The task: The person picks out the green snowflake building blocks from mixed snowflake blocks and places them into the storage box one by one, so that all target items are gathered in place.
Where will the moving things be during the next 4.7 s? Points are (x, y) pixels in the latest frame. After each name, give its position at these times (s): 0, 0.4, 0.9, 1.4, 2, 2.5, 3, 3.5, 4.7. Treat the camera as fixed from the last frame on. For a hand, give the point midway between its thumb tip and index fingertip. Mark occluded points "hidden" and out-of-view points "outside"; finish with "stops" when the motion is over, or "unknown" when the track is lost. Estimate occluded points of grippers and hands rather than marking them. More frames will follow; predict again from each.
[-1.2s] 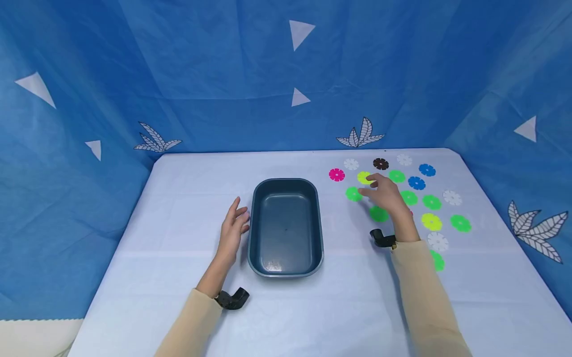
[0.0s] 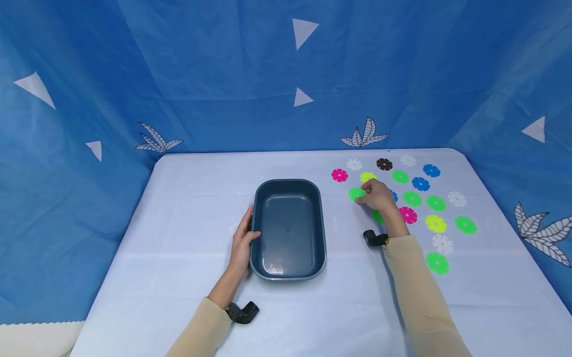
green snowflake block: (357, 194) (358, 195) (341, 184) (294, 196) (278, 202) (276, 205) stops
right hand: (361, 195) (365, 193) (348, 185) (301, 195) (283, 202) (281, 205) (281, 204) (315, 197) (391, 211)

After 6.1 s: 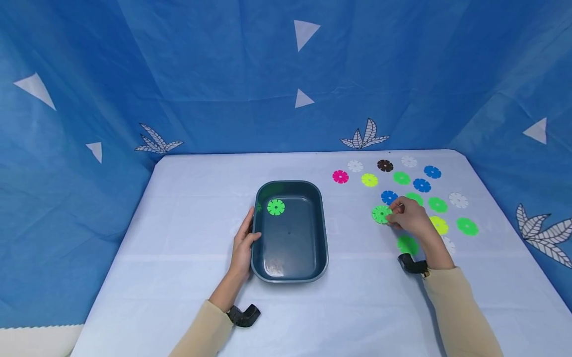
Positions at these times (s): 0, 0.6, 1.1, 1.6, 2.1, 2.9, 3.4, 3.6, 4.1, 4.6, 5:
green snowflake block: (382, 214) (354, 199) (306, 200) (282, 216) (278, 222) stops
right hand: (390, 214) (362, 200) (313, 200) (287, 215) (283, 222) (281, 224) (281, 223) (279, 221) (325, 214) (394, 220) (416, 233)

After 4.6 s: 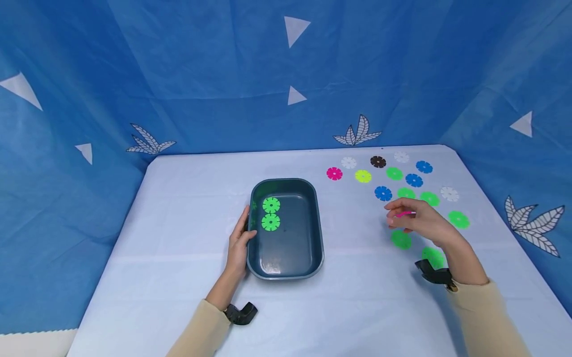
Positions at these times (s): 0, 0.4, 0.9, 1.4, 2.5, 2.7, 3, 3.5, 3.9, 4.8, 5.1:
green snowflake block: (400, 238) (400, 238) (400, 238) (402, 239) (382, 224) (361, 219) (333, 215) (291, 221) (277, 232) (273, 239) (272, 240)
right hand: (387, 215) (409, 227) (406, 237) (405, 242) (389, 224) (370, 220) (340, 216) (298, 221) (282, 232) (277, 239) (277, 240)

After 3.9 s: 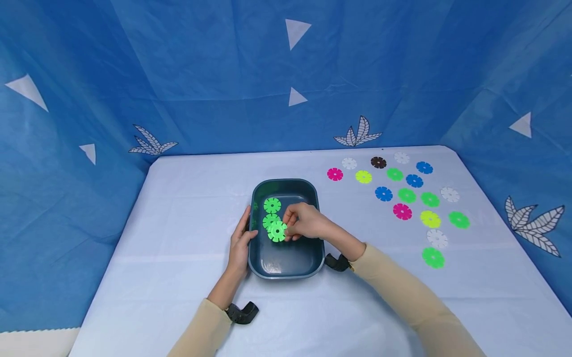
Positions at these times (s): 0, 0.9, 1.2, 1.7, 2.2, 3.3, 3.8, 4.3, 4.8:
right hand: (283, 231) (278, 239) (278, 240) (277, 239) (282, 228) (432, 244) (445, 253) (440, 259) (442, 260)

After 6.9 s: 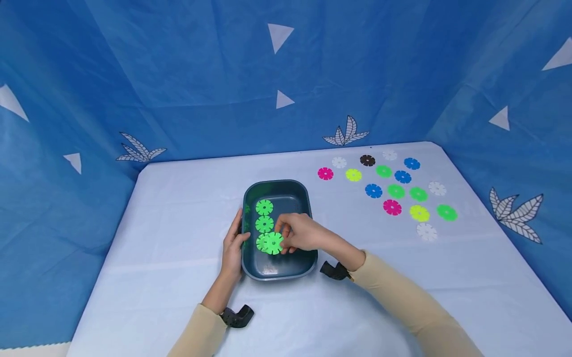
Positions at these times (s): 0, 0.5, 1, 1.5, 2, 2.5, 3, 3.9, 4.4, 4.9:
green snowflake block: (273, 243) (269, 259) (268, 261) stops
right hand: (277, 242) (270, 257) (270, 261) (270, 261) (272, 245) (348, 196) (391, 159) (388, 170) (388, 170) (392, 166)

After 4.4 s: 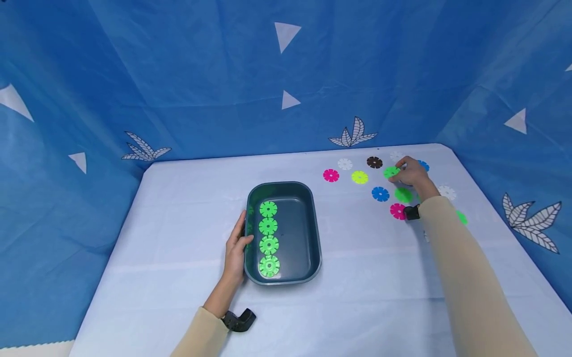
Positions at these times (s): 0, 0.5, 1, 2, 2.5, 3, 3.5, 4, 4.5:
green snowflake block: (392, 174) (393, 173) (378, 170) (297, 224) (287, 252) (288, 261) stops
right hand: (396, 173) (400, 169) (383, 166) (299, 219) (286, 247) (287, 257) (290, 258) (290, 257) (294, 232)

